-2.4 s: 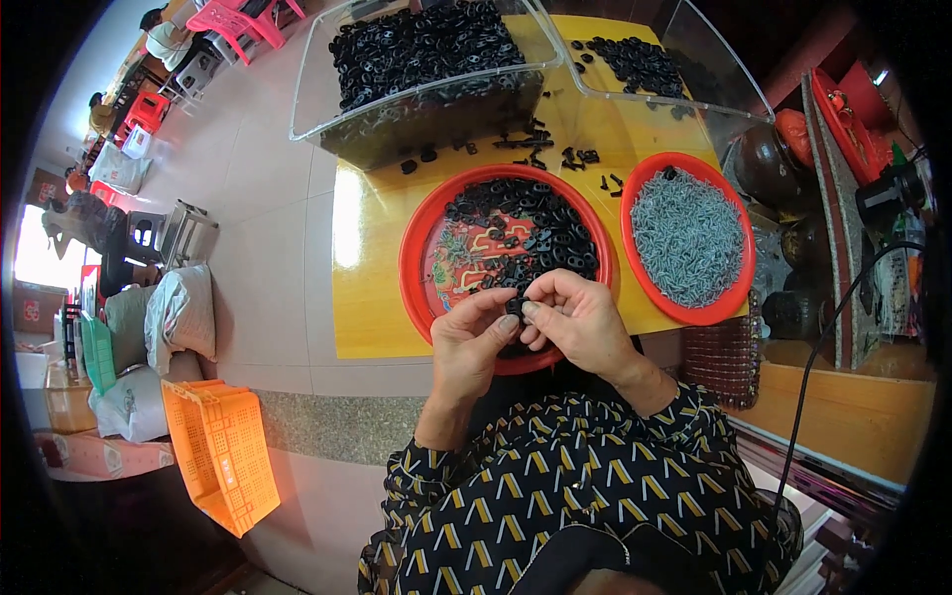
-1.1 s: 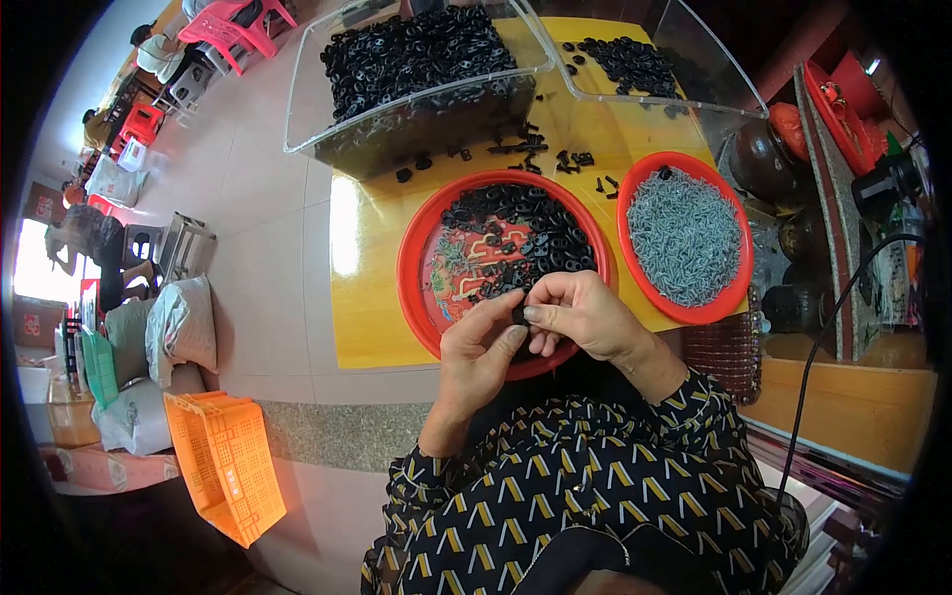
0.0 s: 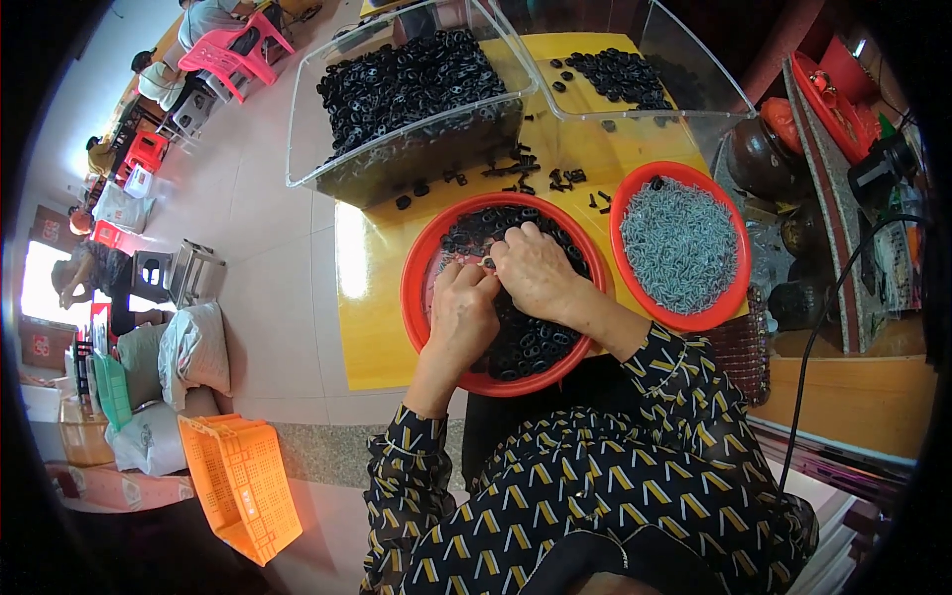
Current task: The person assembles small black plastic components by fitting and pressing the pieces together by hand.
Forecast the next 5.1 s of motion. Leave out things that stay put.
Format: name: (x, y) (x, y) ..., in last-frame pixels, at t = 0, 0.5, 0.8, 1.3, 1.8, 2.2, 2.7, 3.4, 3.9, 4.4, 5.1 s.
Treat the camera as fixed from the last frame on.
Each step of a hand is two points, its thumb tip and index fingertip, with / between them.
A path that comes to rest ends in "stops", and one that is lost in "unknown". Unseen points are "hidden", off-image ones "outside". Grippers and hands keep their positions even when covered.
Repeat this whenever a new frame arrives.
small black plastic plunger: hidden (518, 270) (528, 313) (527, 337) (522, 344) (527, 345) (549, 314) (548, 315) (540, 317) (530, 330) (524, 333)
black oval plastic shell: hidden hidden hidden hidden hidden hidden hidden hidden (526, 307) (519, 335) (508, 339)
left hand: (486, 296)/(496, 289) (486, 294)/(493, 288) (501, 325)/(498, 314) (509, 349)/(498, 324) (516, 355)/(507, 329) (524, 353)/(519, 335) (507, 281)/(505, 258) (517, 239)/(529, 226) (519, 312)/(523, 293) (522, 340)/(516, 322) (504, 347)/(501, 331)
right hand: (514, 272)/(509, 258) (523, 277)/(520, 266) (535, 312)/(529, 306) (534, 342)/(531, 335) (534, 350)/(532, 344) (541, 351)/(538, 345) (554, 321)/(552, 314) (553, 322)/(550, 318) (551, 317)/(540, 311) (540, 330)/(530, 326) (536, 331)/(528, 326)

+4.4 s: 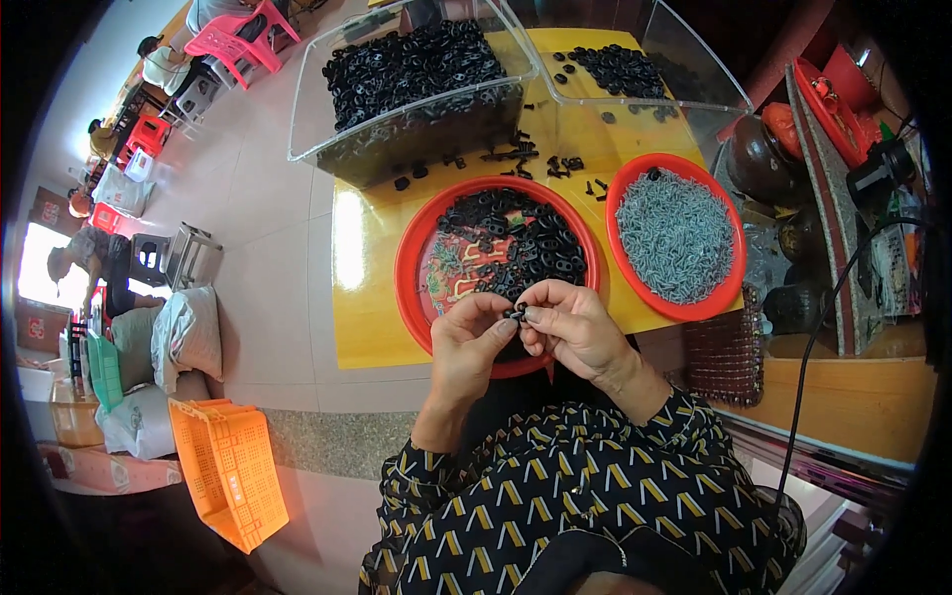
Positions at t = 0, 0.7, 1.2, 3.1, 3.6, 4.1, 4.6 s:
black oval plastic shell: (512, 315) (499, 319) (512, 328) (518, 333) (516, 322) hidden hidden
left hand: (514, 321)/(509, 302) (496, 326)/(493, 310) (512, 340)/(508, 313) (517, 346)/(517, 318) (521, 336)/(518, 307) (457, 306)/(454, 293) (468, 281)/(467, 279)
right hand: (533, 310)/(522, 305) (529, 310)/(520, 305) (535, 302)/(528, 298) (526, 333)/(523, 319) (522, 322)/(519, 314) (542, 172)/(540, 163) (490, 245)/(493, 238)

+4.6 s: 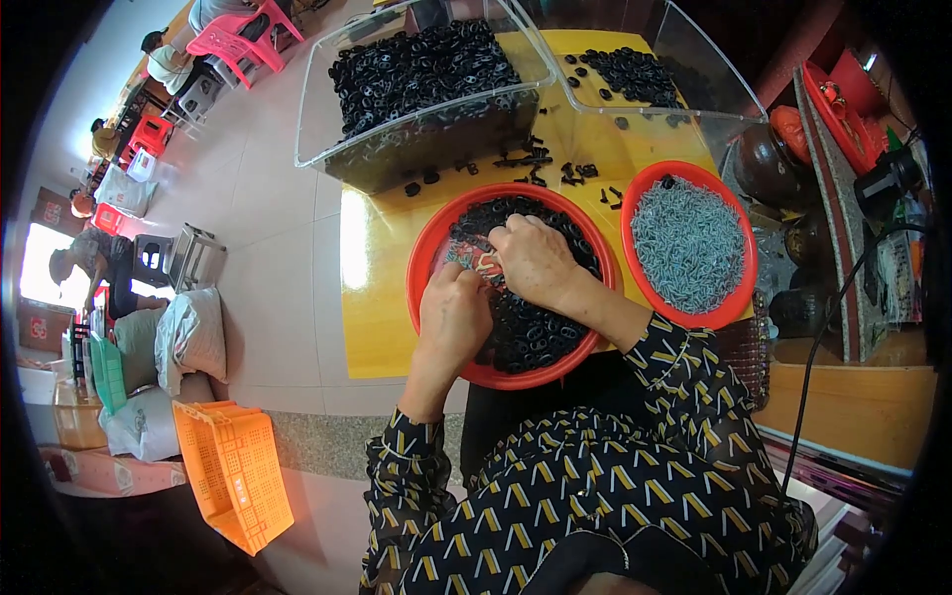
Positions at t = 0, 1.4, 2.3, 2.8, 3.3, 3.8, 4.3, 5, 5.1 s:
small black plastic plunger: hidden (505, 285) (507, 301) (527, 322) (528, 321) (534, 310) (561, 288) (546, 289) (542, 290)
left hand: (481, 291)/(479, 288) (470, 287)/(472, 285) (484, 312)/(487, 302) (509, 327)/(513, 318) (517, 329)/(520, 323) (530, 317)/(532, 314) (507, 250)/(516, 237) (513, 292)/(511, 268) (513, 300)/(510, 276)
right hand: (502, 254)/(506, 247) (515, 289)/(506, 279) (519, 303)/(511, 296) (537, 322)/(532, 320) (534, 324)/(530, 321) (541, 314)/(538, 315) (567, 290)/(563, 291) (554, 292)/(549, 291) (551, 294)/(545, 293)

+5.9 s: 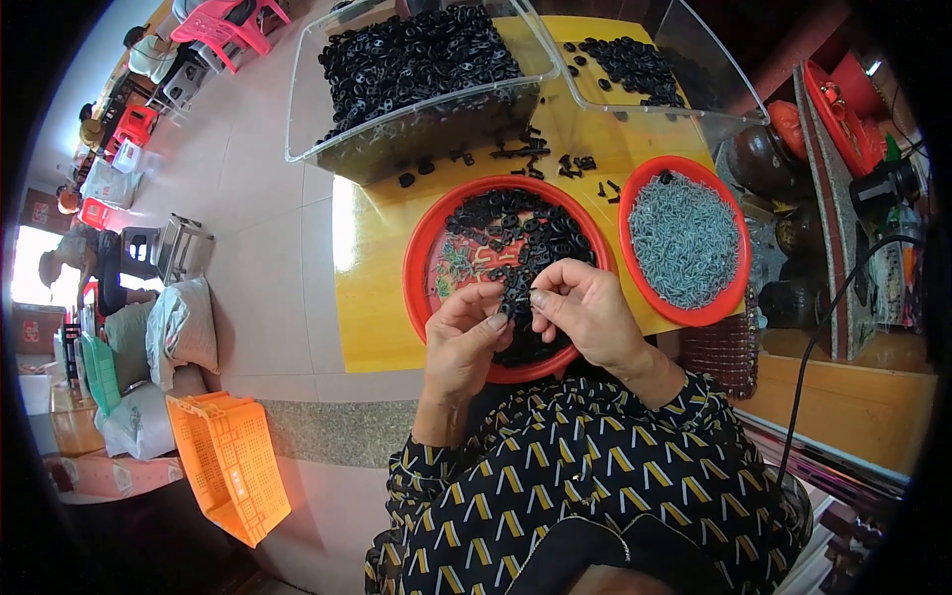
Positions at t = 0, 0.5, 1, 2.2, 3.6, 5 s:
left hand: (500, 317)/(499, 288) (506, 319)/(500, 291) (516, 324)/(506, 293) (522, 326)/(515, 297) (508, 321)/(498, 292) (518, 325)/(510, 296)

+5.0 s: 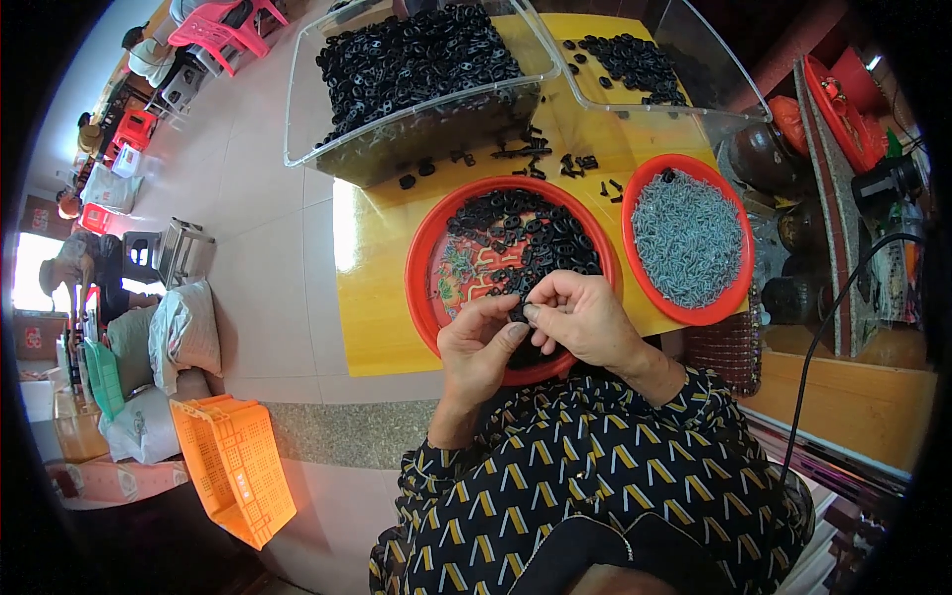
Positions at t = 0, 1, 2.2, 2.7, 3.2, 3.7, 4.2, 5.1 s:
small black plastic plunger: hidden hidden hidden hidden (510, 264) (521, 274) stops
left hand: (522, 327)/(514, 298) (529, 327)/(530, 302) (479, 321)/(474, 304) (450, 305)/(451, 297) (479, 277)/(483, 273) (487, 281)/(485, 271) (482, 285)/(480, 270) (474, 284)/(470, 283)

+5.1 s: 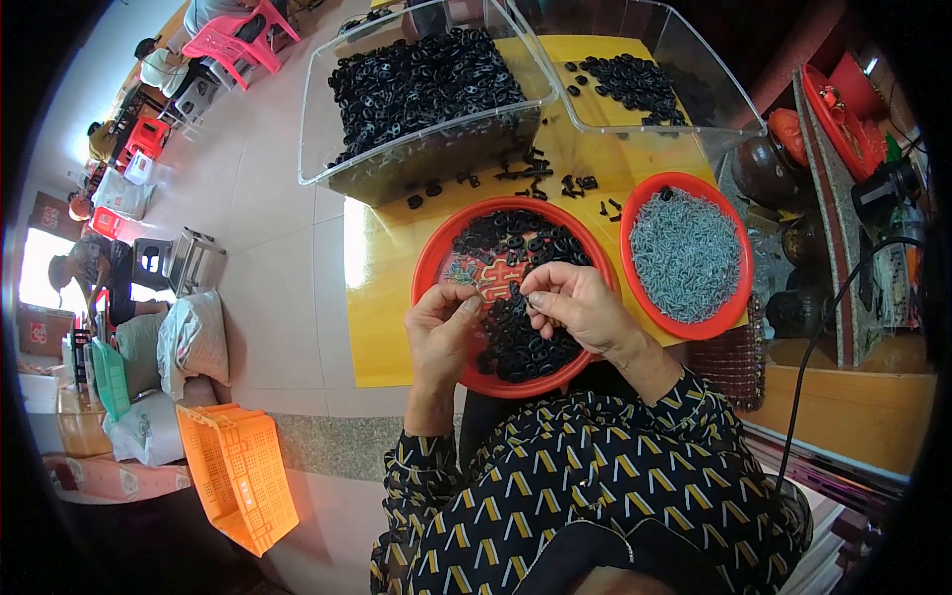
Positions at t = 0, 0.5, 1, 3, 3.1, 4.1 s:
small black plastic plunger: (525, 296) (531, 298) (493, 312) (524, 329) (524, 330) (544, 305)
left hand: (477, 300)/(473, 299) (463, 296)/(462, 294) (487, 317)/(482, 315) (508, 333)/(503, 312) (508, 333)/(503, 312) (518, 292)/(515, 276)
right hand: (531, 298)/(526, 294) (534, 298)/(531, 303) (500, 313)/(500, 326) (530, 334)/(532, 326) (530, 335)/(532, 327) (546, 310)/(548, 303)

